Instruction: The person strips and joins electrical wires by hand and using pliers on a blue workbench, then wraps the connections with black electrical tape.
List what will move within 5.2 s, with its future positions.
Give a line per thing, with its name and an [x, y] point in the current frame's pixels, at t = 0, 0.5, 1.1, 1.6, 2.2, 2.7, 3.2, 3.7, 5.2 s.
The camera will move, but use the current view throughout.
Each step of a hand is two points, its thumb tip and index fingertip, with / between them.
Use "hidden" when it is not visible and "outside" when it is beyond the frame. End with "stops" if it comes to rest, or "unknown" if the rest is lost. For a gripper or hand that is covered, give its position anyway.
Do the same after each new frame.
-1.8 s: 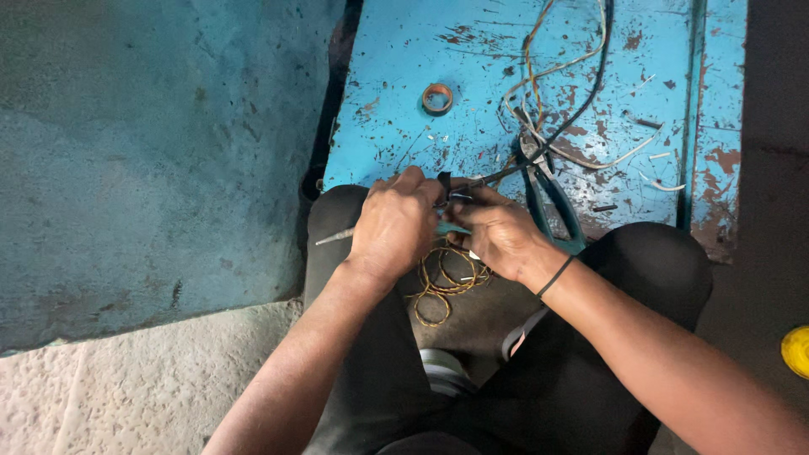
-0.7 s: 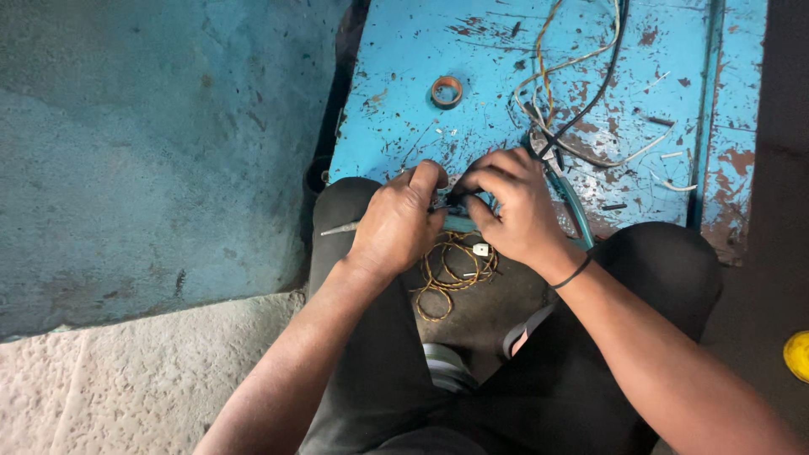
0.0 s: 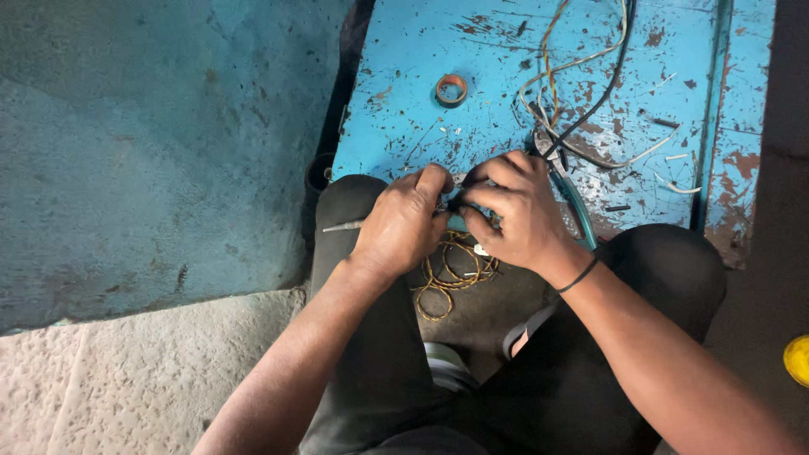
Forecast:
black power cable: [582, 119] [605, 105] [557, 147] [595, 122] [592, 117] [586, 122] [585, 123] [585, 122] [577, 120]
metal soldering iron element: [353, 225] [367, 224] [401, 208] [358, 224] [353, 224] stops
strip of black electrical tape: [456, 200] [472, 199] [501, 179] [467, 196] [466, 200] [462, 190] [459, 192] [458, 207] [449, 204]
left hand: [441, 218]/[439, 187] [449, 225]/[455, 188] [486, 202]/[483, 191] [448, 220]/[446, 188] [444, 217]/[448, 184] [444, 201]/[445, 179] [440, 201]/[444, 182] [438, 195]/[442, 179] [452, 214]/[443, 188]
right hand: [469, 214]/[469, 203] [487, 217]/[485, 197] [511, 180]/[510, 171] [483, 193]/[486, 180] [480, 197]/[494, 159] [483, 202]/[470, 184] [480, 188]/[478, 177] [476, 209]/[473, 195] [488, 210]/[495, 199]

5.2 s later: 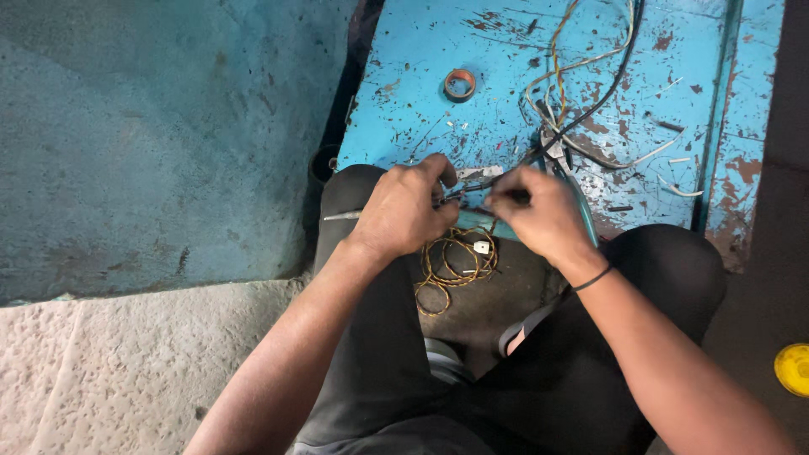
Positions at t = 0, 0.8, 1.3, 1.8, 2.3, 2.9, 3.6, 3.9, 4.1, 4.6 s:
strip of black electrical tape: [453, 196] hidden hidden [460, 209] [466, 206] [467, 206] [464, 192] [466, 185] [463, 192] [461, 201]
left hand: [454, 206]/[447, 180] [453, 204]/[445, 178] [444, 208]/[446, 178] [438, 203]/[448, 186] [453, 208]/[450, 191] [454, 206]/[457, 194] [457, 193]/[449, 184] [447, 181]/[450, 170] [439, 178]/[448, 165] [437, 180]/[450, 165]
right hand: [489, 204]/[497, 195] [459, 205]/[456, 201] [457, 215]/[456, 208] [477, 229]/[475, 231] [484, 219]/[479, 219] [485, 212]/[478, 211] [474, 213]/[485, 201] [482, 198]/[492, 186] [487, 195]/[494, 183] [475, 208]/[480, 197]

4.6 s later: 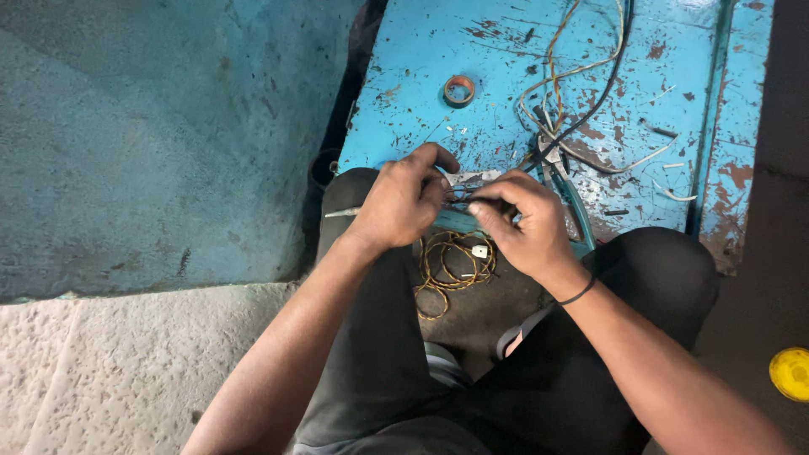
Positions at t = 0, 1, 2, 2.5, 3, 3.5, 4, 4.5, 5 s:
metal soldering iron element: [353, 211] [351, 210] [349, 210] [351, 210] [348, 210] [328, 213] [331, 213] [347, 214] [348, 215]
left hand: [435, 181]/[448, 167] [437, 187]/[451, 174] [436, 190]/[448, 175] [437, 194]/[450, 175] [436, 188]/[446, 170] [449, 199]/[447, 193] [446, 196]/[444, 194] [444, 178]/[437, 177] [441, 163]/[437, 158]
right hand: [473, 209]/[477, 198] [483, 202]/[471, 184] [474, 208]/[475, 194] [469, 209]/[469, 195] [464, 211]/[475, 175] [463, 215]/[470, 198] [463, 214]/[472, 193] stops

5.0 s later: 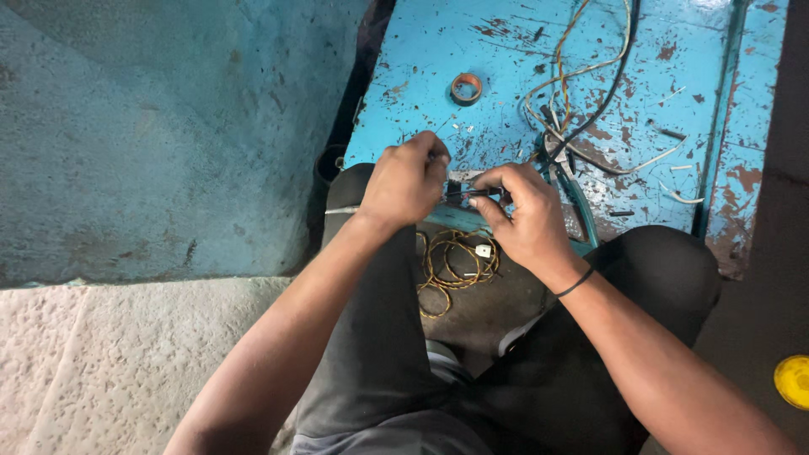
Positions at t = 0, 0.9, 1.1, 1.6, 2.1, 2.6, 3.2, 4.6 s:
left hand: [446, 159]/[442, 155] [455, 212]/[461, 192] [449, 210]/[457, 190] [455, 205]/[452, 187] [458, 216]/[460, 189] [445, 213]/[449, 189] [442, 208]/[448, 195] [450, 205]/[442, 193]
right hand: [474, 202]/[482, 186] [483, 196]/[488, 184] [484, 193]/[488, 181] [457, 223]/[455, 191] [456, 208]/[446, 188] [459, 205]/[457, 196] [466, 219]/[465, 216] [467, 199]/[463, 202]

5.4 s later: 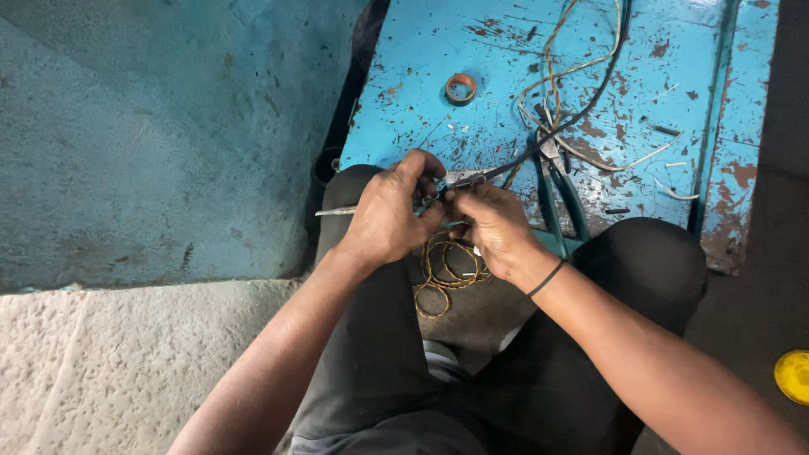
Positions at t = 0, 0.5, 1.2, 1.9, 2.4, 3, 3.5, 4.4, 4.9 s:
metal soldering iron element: [348, 210] [349, 211] [390, 206] [374, 210] [375, 209] [408, 202] [347, 218] [327, 223] [331, 217]
left hand: [437, 206]/[434, 172] [437, 211]/[432, 169] [431, 184]/[440, 170] [435, 195]/[438, 192] [431, 190]/[433, 187] [426, 166]/[429, 155] [437, 213]/[440, 194] [435, 192]/[421, 183] [434, 198]/[426, 182]
right hand: [457, 197]/[455, 199] [451, 194]/[448, 197] [445, 198]/[443, 199] [439, 203]/[448, 195] [460, 183]/[456, 190] [462, 181]/[457, 186] [468, 184]/[461, 182] [449, 200]/[445, 186] [448, 196]/[444, 196]

